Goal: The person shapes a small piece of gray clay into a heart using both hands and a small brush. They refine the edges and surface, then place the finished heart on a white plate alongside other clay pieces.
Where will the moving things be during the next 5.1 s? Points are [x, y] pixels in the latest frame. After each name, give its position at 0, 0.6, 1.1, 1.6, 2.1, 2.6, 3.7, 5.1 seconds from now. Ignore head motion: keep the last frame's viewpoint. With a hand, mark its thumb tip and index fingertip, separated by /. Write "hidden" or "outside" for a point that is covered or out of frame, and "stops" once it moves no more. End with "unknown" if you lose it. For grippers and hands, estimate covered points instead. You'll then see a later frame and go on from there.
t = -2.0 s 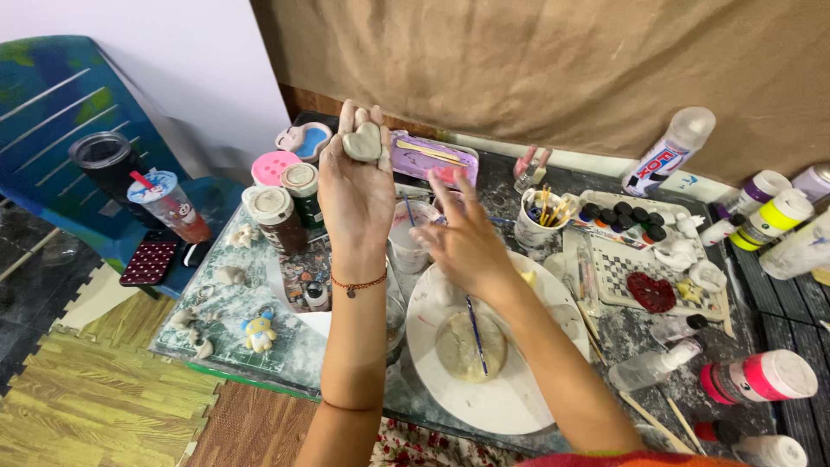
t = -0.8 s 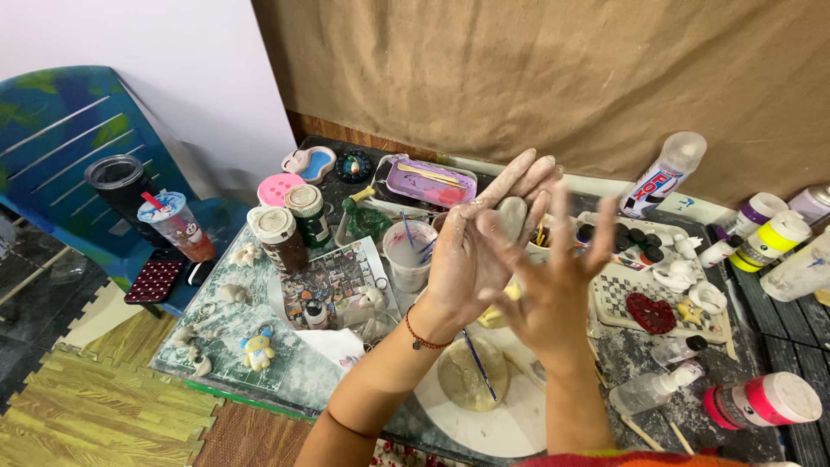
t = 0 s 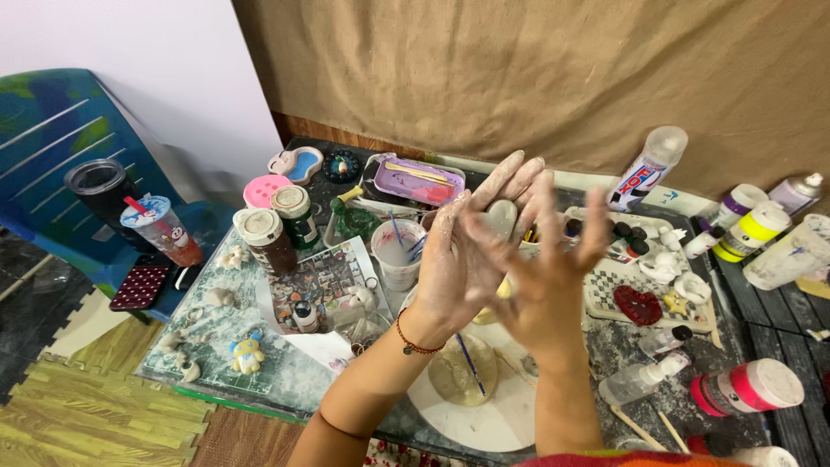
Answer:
gray clay heart: [499, 219] [476, 222] [463, 220] [487, 230] [494, 234] [497, 234] [527, 251] [527, 292]
left hand: [459, 189]/[519, 155] [453, 194]/[499, 149] [432, 193]/[479, 140] [454, 203]/[511, 149] [461, 202]/[518, 158] [467, 201]/[516, 155] [493, 214]/[555, 182] [505, 300]/[535, 269]
right hand: [475, 286]/[481, 212] [484, 285]/[490, 209] [486, 301]/[496, 221] [481, 295]/[489, 220] [481, 309]/[484, 232] [501, 308]/[493, 234] [498, 266]/[519, 237] [516, 308]/[535, 285]

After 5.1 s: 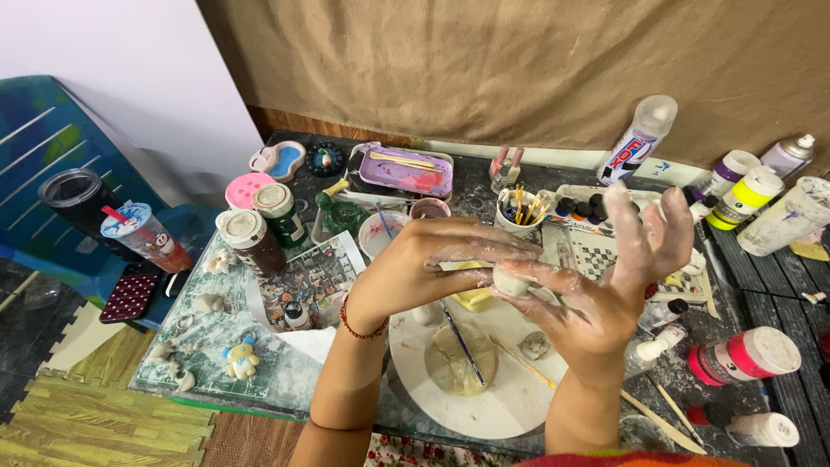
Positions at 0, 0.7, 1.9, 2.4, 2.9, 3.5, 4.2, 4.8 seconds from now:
gray clay heart: [514, 279] [514, 276] [531, 281] [542, 262] [545, 255] [550, 233] [562, 232] [553, 240]
left hand: [492, 288]/[521, 255] [494, 279]/[521, 248] [502, 277]/[493, 253] [518, 269]/[509, 236] [514, 254]/[528, 214] [520, 242]/[518, 219] [517, 228]/[543, 206] [508, 237]/[535, 195]
right hand: [503, 296]/[522, 272] [501, 279]/[522, 262] [529, 306]/[547, 268] [533, 300]/[557, 243] [554, 286]/[560, 246] [572, 251]/[566, 230] [529, 250]/[592, 203] [520, 245]/[587, 190]

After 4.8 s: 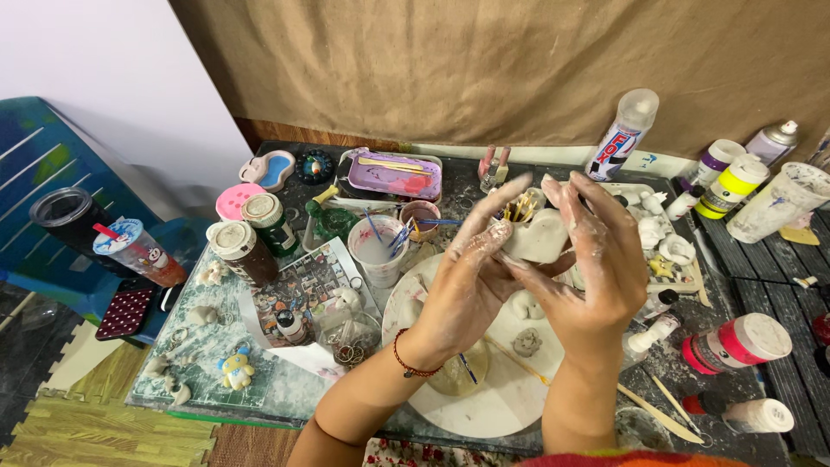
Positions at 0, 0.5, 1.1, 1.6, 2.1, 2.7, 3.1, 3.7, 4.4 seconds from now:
gray clay heart: [537, 237] [539, 239] [537, 236] [533, 230] [534, 226] [556, 233] [598, 229] [540, 339] [501, 378]
left hand: [494, 236]/[519, 194] [497, 234]/[532, 207] [496, 238]/[529, 204] [488, 235]/[524, 204] [476, 231]/[524, 206] [494, 241]/[537, 213] [506, 250]/[513, 208] [525, 359]/[540, 317] [486, 375]/[490, 336]
right hand: [505, 244]/[567, 187] [510, 256]/[569, 190] [566, 249]/[577, 223] [517, 263]/[551, 228] [514, 256]/[535, 219] [528, 257]/[555, 207] [646, 219]/[602, 219] [526, 372]/[559, 314] [504, 399]/[522, 383]

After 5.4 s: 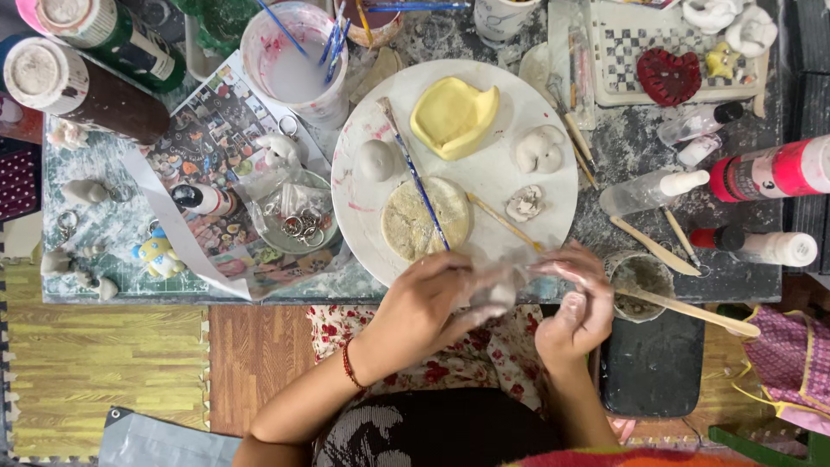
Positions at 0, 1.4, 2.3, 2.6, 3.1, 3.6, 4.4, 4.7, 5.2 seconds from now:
left hand: [488, 324]/[492, 273] [482, 321]/[489, 258] [472, 307]/[481, 246] [468, 314]/[479, 252] [476, 309]/[478, 254] [482, 319]/[492, 251] [431, 239]/[433, 201] [396, 168]/[390, 130] [442, 255]/[433, 213]
right hand: [570, 295]/[560, 269] [499, 319]/[498, 284] [485, 322]/[487, 294] [485, 334]/[480, 286] [493, 339]/[489, 295] [510, 332]/[505, 282] [404, 131]/[425, 124] [392, 128]/[410, 90] [499, 224]/[528, 222]

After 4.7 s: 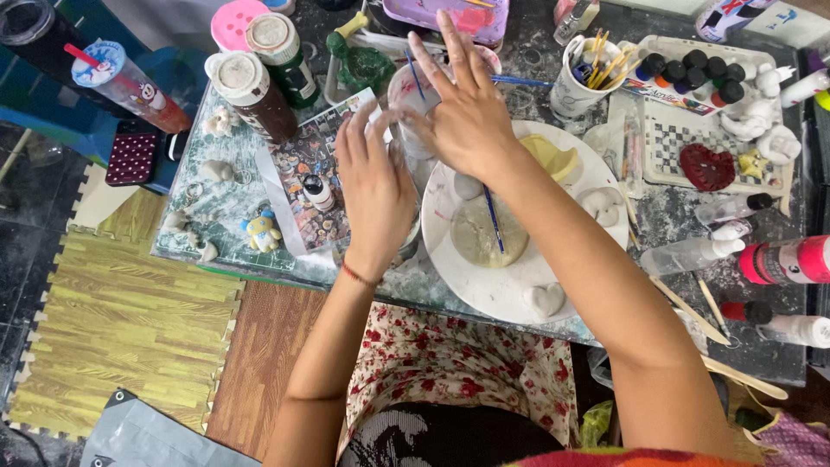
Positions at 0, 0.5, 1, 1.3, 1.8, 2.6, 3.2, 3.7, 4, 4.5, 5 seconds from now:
left hand: [397, 152]/[391, 113] [446, 243]/[437, 201] [474, 293]/[475, 225] [460, 295]/[474, 229] [458, 299]/[471, 220] [460, 296]/[480, 232] [456, 300]/[478, 234] [458, 303]/[481, 242] [445, 308]/[475, 236] stops
right hand: [392, 110]/[411, 69] [505, 211]/[535, 210] [486, 323]/[487, 269] [478, 327]/[475, 265] [471, 327]/[472, 264] [473, 330]/[477, 266] [467, 325]/[473, 260] [464, 331]/[462, 269] [463, 310]/[486, 264] [468, 283]/[532, 239] [472, 282]/[534, 240]

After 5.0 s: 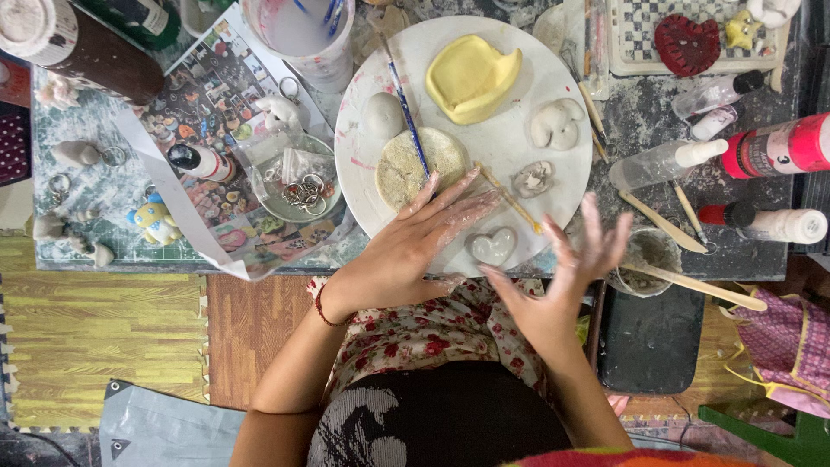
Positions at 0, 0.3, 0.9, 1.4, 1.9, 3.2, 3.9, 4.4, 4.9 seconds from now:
gray clay heart: [492, 245] [492, 245] [492, 245] [492, 245] [492, 245] [492, 245] [492, 245] [538, 232] [538, 232]
left hand: [457, 291]/[491, 206] [471, 287]/[480, 182] [493, 292]/[489, 190] [508, 278]/[507, 189] [502, 282]/[500, 189] [492, 277]/[518, 198] [494, 284]/[507, 195] [493, 290]/[509, 196] [490, 291]/[506, 198]
right hand: [484, 261]/[551, 218] [538, 274]/[557, 230] [504, 272]/[542, 212] [516, 268]/[553, 207] [505, 254]/[592, 214] [528, 234]/[634, 173] [485, 224]/[546, 180] [492, 240]/[508, 218] [489, 241]/[518, 211]

